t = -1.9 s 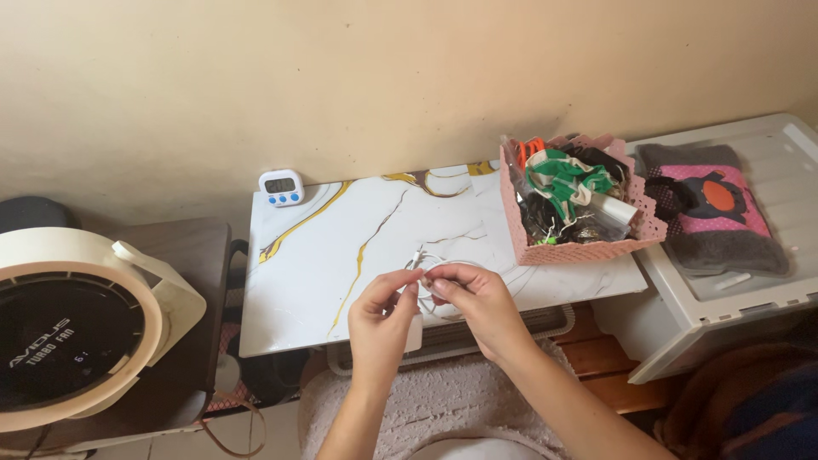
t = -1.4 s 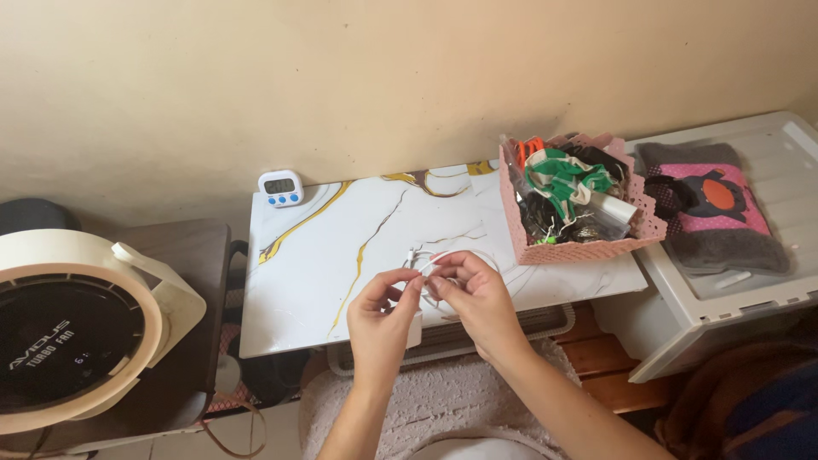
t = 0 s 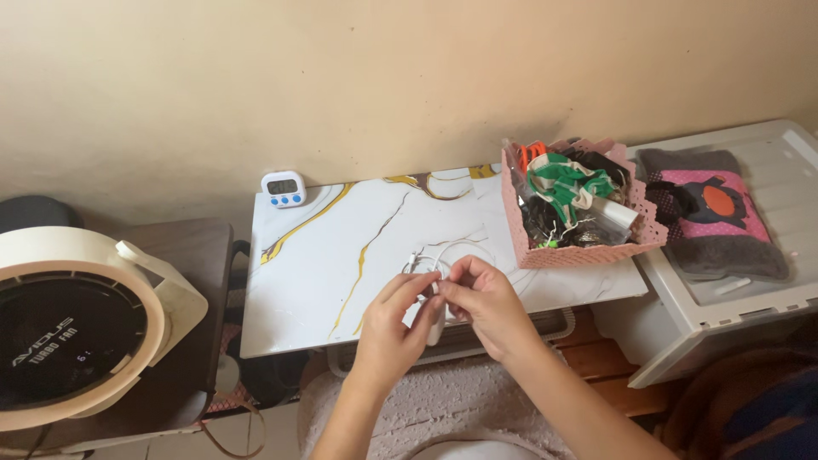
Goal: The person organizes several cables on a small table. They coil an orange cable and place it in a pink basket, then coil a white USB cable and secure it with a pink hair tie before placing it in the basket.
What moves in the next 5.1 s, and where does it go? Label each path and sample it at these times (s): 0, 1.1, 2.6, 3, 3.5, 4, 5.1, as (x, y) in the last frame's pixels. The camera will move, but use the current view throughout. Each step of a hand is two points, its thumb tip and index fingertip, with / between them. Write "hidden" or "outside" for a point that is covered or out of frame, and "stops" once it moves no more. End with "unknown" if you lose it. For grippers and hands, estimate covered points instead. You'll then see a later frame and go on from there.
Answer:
left hand: (438, 301)/(436, 274) (422, 283)/(426, 280) (425, 283)/(423, 274) (423, 278)/(422, 274) (427, 276)/(433, 280) (423, 277)/(433, 282) (433, 291)/(437, 271)
right hand: (442, 283)/(450, 279) (433, 297)/(428, 269) (444, 286)/(435, 275) (445, 281)/(435, 275) (444, 280)/(439, 275) (444, 279)/(445, 275) (447, 289)/(446, 291)

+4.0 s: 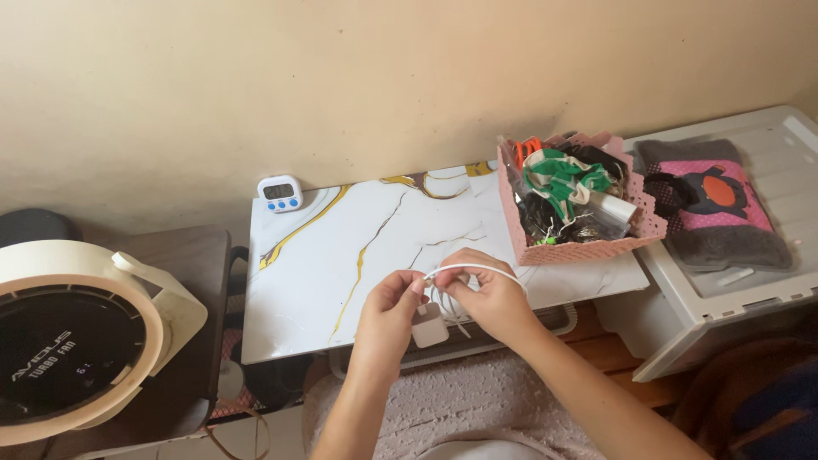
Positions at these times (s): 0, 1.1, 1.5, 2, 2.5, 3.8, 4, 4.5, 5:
left hand: (420, 281)/(429, 285) (429, 294)/(433, 274) (440, 300)/(443, 287) (442, 297)/(439, 284) (435, 291)/(437, 289) (422, 283)/(424, 275) (420, 283)/(420, 270) (421, 282)/(422, 270) (427, 286)/(427, 282)
right hand: (440, 282)/(441, 278) (444, 292)/(443, 293) (452, 297)/(452, 298) (453, 300)/(464, 303) (453, 300)/(463, 301) (455, 287)/(455, 278) (456, 285)/(456, 277) (442, 295)/(440, 282) (440, 285)/(433, 283)

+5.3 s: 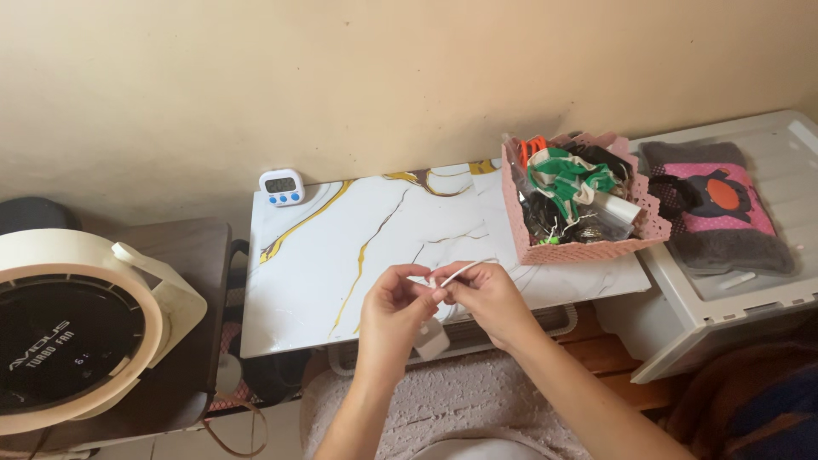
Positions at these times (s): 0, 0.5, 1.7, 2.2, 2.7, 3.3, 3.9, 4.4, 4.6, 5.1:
left hand: (442, 290)/(433, 273) (422, 286)/(435, 270) (428, 287)/(430, 277) (426, 288)/(427, 278) (434, 298)/(433, 286) (428, 290)/(428, 277) (432, 286)/(426, 280) (422, 276)/(417, 275) (422, 277)/(418, 276) (426, 283)/(419, 279)
right hand: (443, 284)/(433, 281) (444, 269)/(431, 280) (443, 290)/(435, 269) (454, 284)/(435, 272) (442, 301)/(430, 296) (446, 295)/(442, 285) (449, 289)/(449, 280) (449, 280)/(450, 275) (447, 278)/(449, 276) (449, 298)/(441, 288)

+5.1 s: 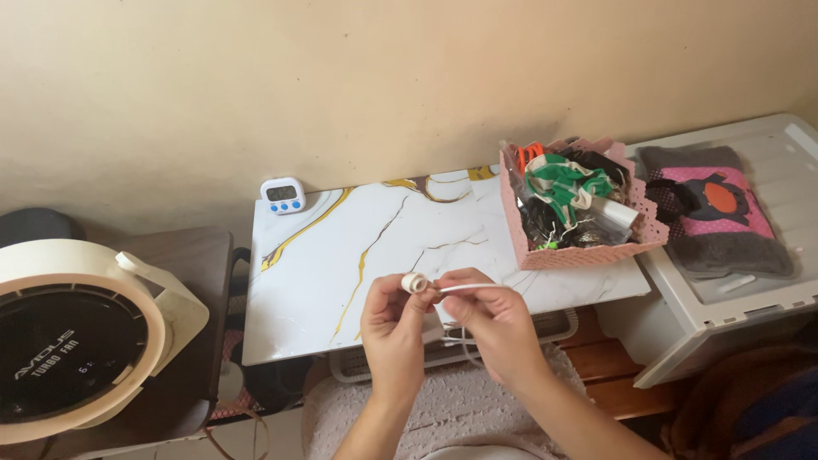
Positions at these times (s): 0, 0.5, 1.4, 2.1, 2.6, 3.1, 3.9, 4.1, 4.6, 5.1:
white USB cable with charger plug: (441, 309) (442, 309) (440, 307) (436, 317) (422, 314) (423, 326) (457, 312) (451, 311) (459, 334) (428, 303)
left hand: (425, 289)/(419, 285) (431, 295)/(427, 291) (416, 288)/(412, 283) (416, 281)/(430, 294) (377, 269)/(393, 277) (421, 297)/(437, 294) (433, 292)/(442, 318) (417, 289)/(436, 299) (449, 344)/(479, 343) (414, 296)/(424, 291)
right hand: (449, 304)/(440, 294) (443, 310)/(450, 299) (441, 297)/(444, 296) (450, 307)/(444, 315) (451, 290)/(443, 298) (448, 318)/(444, 318) (469, 271)/(468, 282) (465, 272)/(465, 283) (464, 277)/(467, 277) (446, 348)/(441, 339)

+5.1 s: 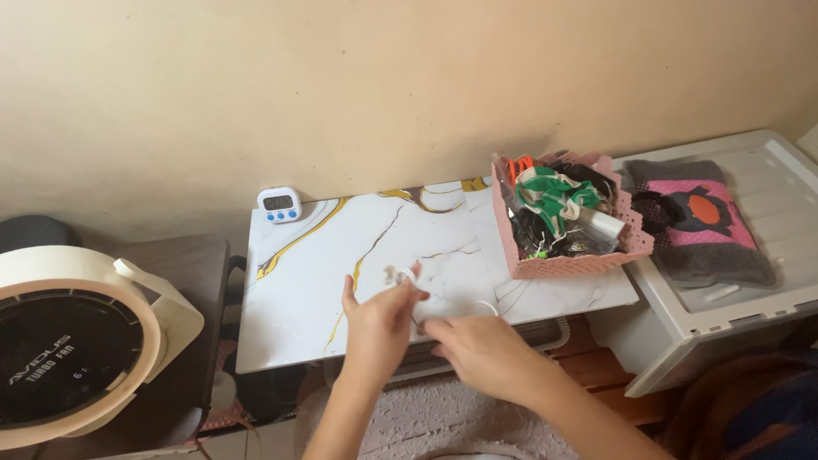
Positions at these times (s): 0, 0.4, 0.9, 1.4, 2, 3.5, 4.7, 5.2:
white USB cable with charger plug: (424, 304) (448, 311) (414, 299) (420, 300) (429, 284) (396, 282) (422, 308) (409, 293)
left hand: (411, 297)/(420, 292) (427, 315)/(442, 333) (355, 275)/(384, 265) (330, 285)/(341, 297) (404, 293)/(406, 282) (299, 263)/(314, 281) (391, 295)/(394, 299) (376, 290)/(377, 301)
right hand: (443, 348)/(438, 339) (469, 295)/(469, 293) (469, 304)/(454, 295) (516, 264)/(492, 265) (455, 286)/(449, 248) (522, 247)/(494, 240) (464, 327)/(455, 307) (538, 245)/(523, 253)

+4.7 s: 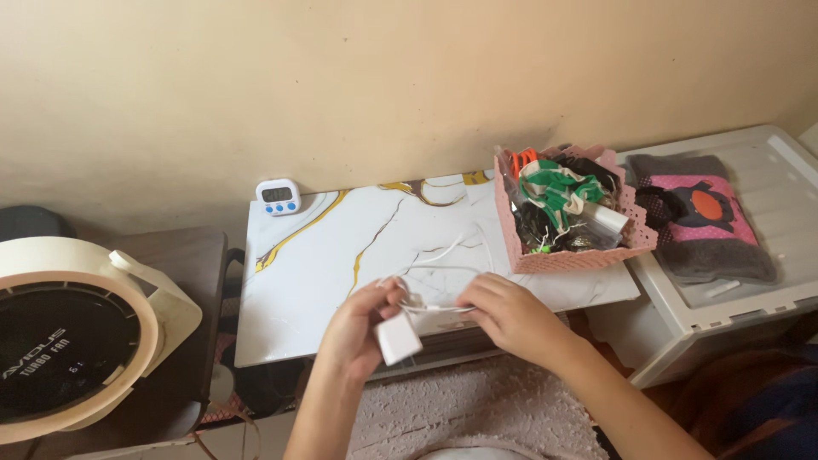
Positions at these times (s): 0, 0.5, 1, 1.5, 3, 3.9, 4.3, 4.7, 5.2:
white USB cable with charger plug: (423, 300) (411, 284) (412, 297) (390, 313) (444, 279) (426, 307) (396, 303) (424, 308) (399, 300)
left hand: (392, 286)/(395, 290) (377, 281)/(378, 293) (395, 280)/(401, 293) (331, 263)/(331, 268) (364, 266)/(377, 263) (413, 277)/(421, 256) (338, 248)/(323, 226) (408, 285)/(385, 227) (358, 257)/(346, 223)
right hand: (465, 320)/(457, 299) (541, 238)/(526, 245) (457, 287)/(452, 284) (537, 283)/(517, 281) (560, 225)/(533, 241) (436, 266)/(435, 259) (445, 294)/(431, 296) (427, 322)/(427, 314) (443, 287)/(437, 290)

